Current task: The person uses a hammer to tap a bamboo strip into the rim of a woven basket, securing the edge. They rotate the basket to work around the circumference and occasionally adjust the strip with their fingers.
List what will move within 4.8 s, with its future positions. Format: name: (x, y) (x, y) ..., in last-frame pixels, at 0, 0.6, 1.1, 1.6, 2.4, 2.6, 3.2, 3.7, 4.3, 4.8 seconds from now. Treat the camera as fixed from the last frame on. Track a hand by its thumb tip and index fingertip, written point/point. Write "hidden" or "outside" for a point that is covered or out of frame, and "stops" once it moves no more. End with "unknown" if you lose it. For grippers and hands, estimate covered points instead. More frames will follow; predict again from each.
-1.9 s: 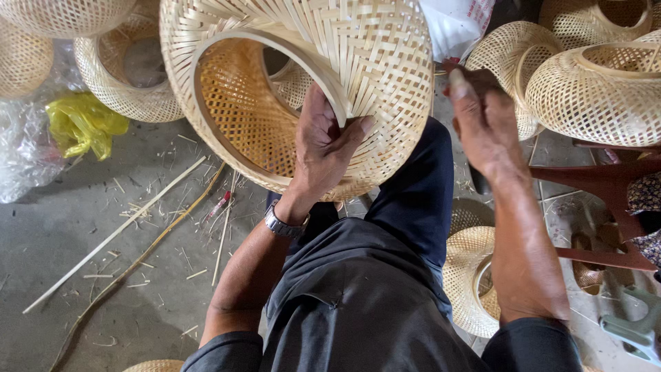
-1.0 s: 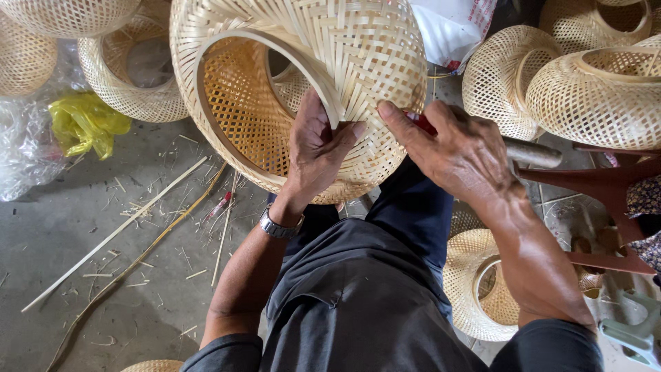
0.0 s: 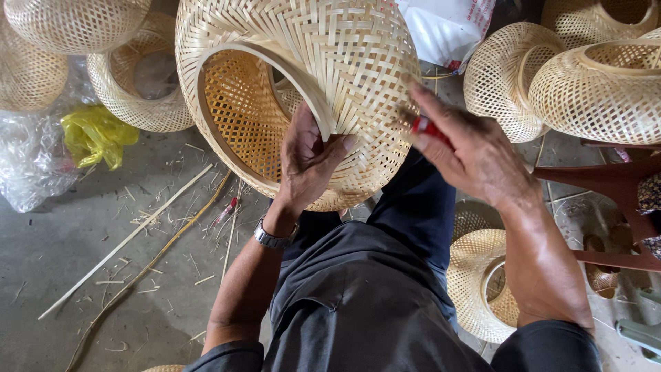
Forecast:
round woven bamboo basket: (297, 88) (305, 89) (305, 89) (306, 93) (296, 79) (297, 82) (273, 75) (265, 75) (277, 80) (288, 86)
long-handled knife with red tape: (460, 143) (487, 123) (461, 153) (479, 141) (434, 138) (430, 143) (424, 158) (432, 155) (430, 146) (426, 155)
left hand: (352, 140)/(334, 89) (352, 147)/(340, 97) (351, 144)/(338, 96) (353, 149)/(341, 96) (344, 166)/(348, 133) (260, 111)/(278, 77) (308, 81)/(314, 54) (325, 91)/(326, 65) (350, 115)/(355, 86) (360, 123)/(348, 95)
right hand: (417, 139)/(418, 90) (429, 109)/(424, 70) (396, 160)/(379, 115) (414, 142)/(379, 128) (383, 135)/(417, 60) (379, 148)/(421, 78) (383, 149)/(404, 95) (396, 132)/(414, 91) (379, 133)/(413, 80) (370, 146)/(410, 92)

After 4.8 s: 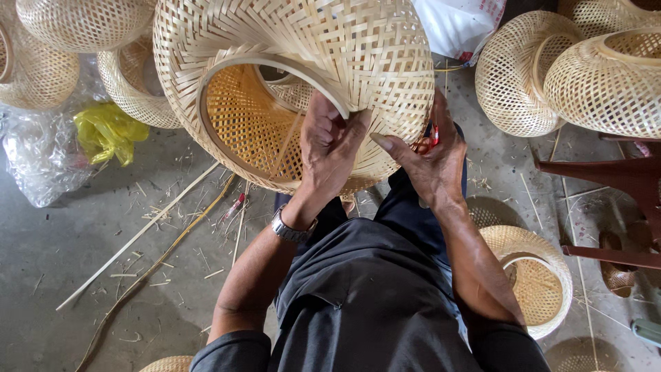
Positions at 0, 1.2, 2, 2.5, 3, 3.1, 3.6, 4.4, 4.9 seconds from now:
round woven bamboo basket: (293, 76) (265, 91) (261, 95) (257, 95) (260, 96) (262, 96) (290, 92) (321, 91) (324, 94)
long-handled knife with red tape: (432, 147) (426, 163) (426, 163) (425, 154) (411, 156) (430, 151) (441, 140) (497, 151) (515, 155)
left hand: (365, 114)/(353, 85) (367, 119)/(355, 94) (361, 121)/(347, 92) (360, 121)/(347, 93) (364, 128)/(349, 97) (365, 124)/(351, 99) (345, 130)/(346, 95) (399, 150)/(381, 97) (408, 153)/(394, 98)
right hand: (375, 137)/(416, 82) (388, 140)/(395, 90) (399, 136)/(393, 105) (392, 137)/(402, 86) (378, 132)/(373, 97) (398, 122)/(394, 95) (401, 121)/(429, 76) (465, 126)/(461, 104) (431, 164)/(426, 106)

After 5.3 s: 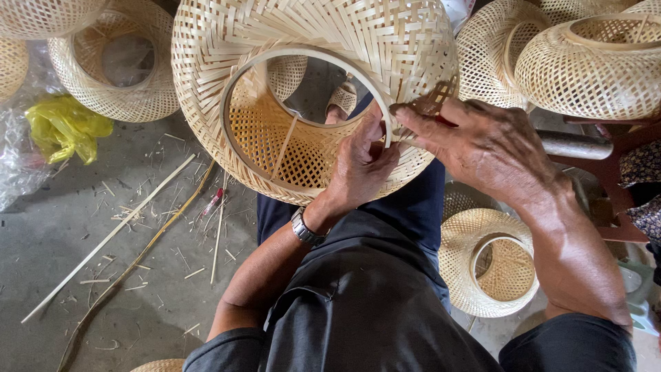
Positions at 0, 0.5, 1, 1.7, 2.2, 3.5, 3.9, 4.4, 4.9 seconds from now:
round woven bamboo basket: (314, 83) (315, 84) (315, 84) (311, 84) (310, 80) (291, 74) (294, 73) (305, 77) (304, 78)
long-handled knife with red tape: (506, 135) (526, 111) (504, 127) (496, 127) (520, 95) (455, 159) (452, 164) (459, 163) (457, 169)
left hand: (397, 146)/(384, 87) (397, 148)/(384, 94) (397, 151)/(384, 93) (393, 148)/(378, 91) (386, 149)/(375, 97) (370, 129)/(343, 88) (366, 132)/(354, 96) (361, 136)/(347, 95) (367, 141)/(345, 86)
right hand: (426, 149)/(404, 115) (467, 69)/(460, 34) (435, 138)/(434, 72) (423, 115)/(402, 94) (487, 60)/(510, 6) (440, 141)/(441, 100) (429, 147)/(437, 117) (412, 135)/(435, 114) (392, 156)/(409, 116)

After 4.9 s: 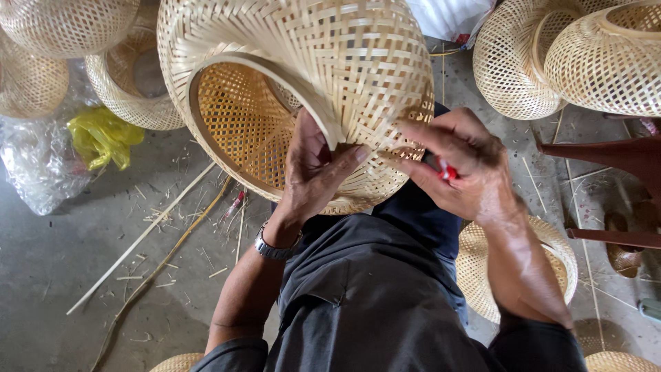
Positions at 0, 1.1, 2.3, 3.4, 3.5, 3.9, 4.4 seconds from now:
long-handled knife with red tape: (456, 178) (457, 142) (457, 157) (459, 174) (458, 173) (452, 172) (457, 183)
left hand: (362, 151)/(338, 96) (368, 151)/(347, 99) (357, 152)/(336, 102) (361, 159)/(340, 104) (360, 159)/(340, 103) (357, 133)/(348, 126) (337, 123)/(332, 111)
right hand: (390, 164)/(404, 125) (406, 158)/(389, 142) (404, 148)/(412, 139) (398, 159)/(415, 137) (396, 160)/(414, 142) (403, 150)/(409, 139) (401, 156)/(416, 139)

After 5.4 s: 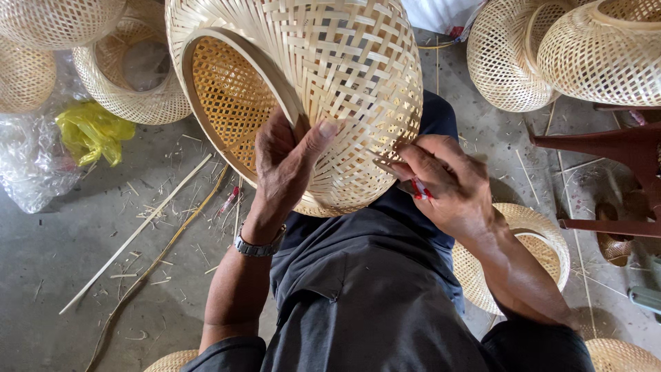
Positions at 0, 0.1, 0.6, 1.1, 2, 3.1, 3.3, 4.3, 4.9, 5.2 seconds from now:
round woven bamboo basket: (294, 91) (294, 91) (296, 92) (298, 89) (294, 94) (304, 91) (303, 93) (311, 100) stops
long-handled knife with red tape: (439, 182) (442, 178) (445, 181) (440, 182) (429, 185) (447, 191) (441, 181) (447, 172) stops
left hand: (329, 127)/(325, 110) (331, 128)/(328, 110) (333, 128)/(327, 109) (327, 117)/(317, 122) (286, 105)/(291, 93) (304, 120)/(304, 101) (320, 125)/(313, 102) (324, 133)/(320, 109) (341, 134)/(329, 122) (343, 136)/(331, 117)
right hand: (393, 163)/(402, 151) (392, 164)/(403, 152) (389, 165)/(402, 154) (393, 158)/(403, 154) (387, 161)/(389, 138) (394, 165)/(407, 142) (383, 158)/(388, 135) (388, 174)/(375, 159) (395, 180)/(381, 151) (392, 175)/(384, 151)

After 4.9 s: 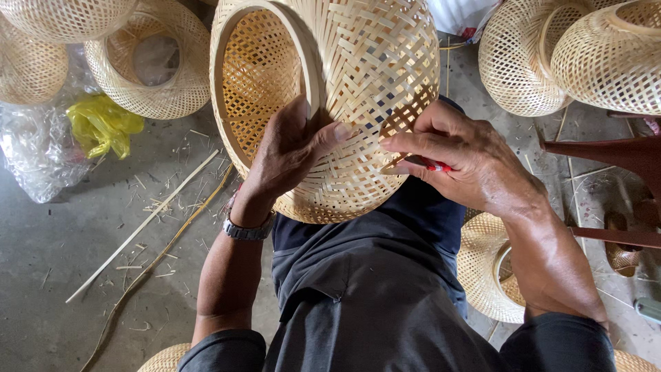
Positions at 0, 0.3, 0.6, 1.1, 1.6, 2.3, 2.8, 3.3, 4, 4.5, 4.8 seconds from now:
round woven bamboo basket: (323, 97) (321, 97) (302, 88) (286, 88) (288, 92) (281, 91) (256, 91) (277, 91) stops
long-handled knife with red tape: (454, 169) (452, 166) (448, 161) (452, 155) (445, 155) (452, 163) (431, 179) (431, 180) (442, 177) stops
left hand: (347, 130)/(335, 119) (349, 132)/(338, 114) (344, 132)/(332, 118) (354, 144)/(345, 90) (360, 154)/(353, 98) (355, 147)/(348, 100) (348, 151)/(336, 106) (344, 155)/(327, 108) (347, 153)/(330, 106) stops
right hand: (399, 178)/(386, 148) (396, 174)/(390, 149) (392, 168)/(391, 141) (400, 168)/(391, 139) (393, 169)/(386, 141) (393, 163)/(397, 125) (411, 166)/(414, 130) (379, 183)/(394, 134) (378, 182)/(390, 140) stops

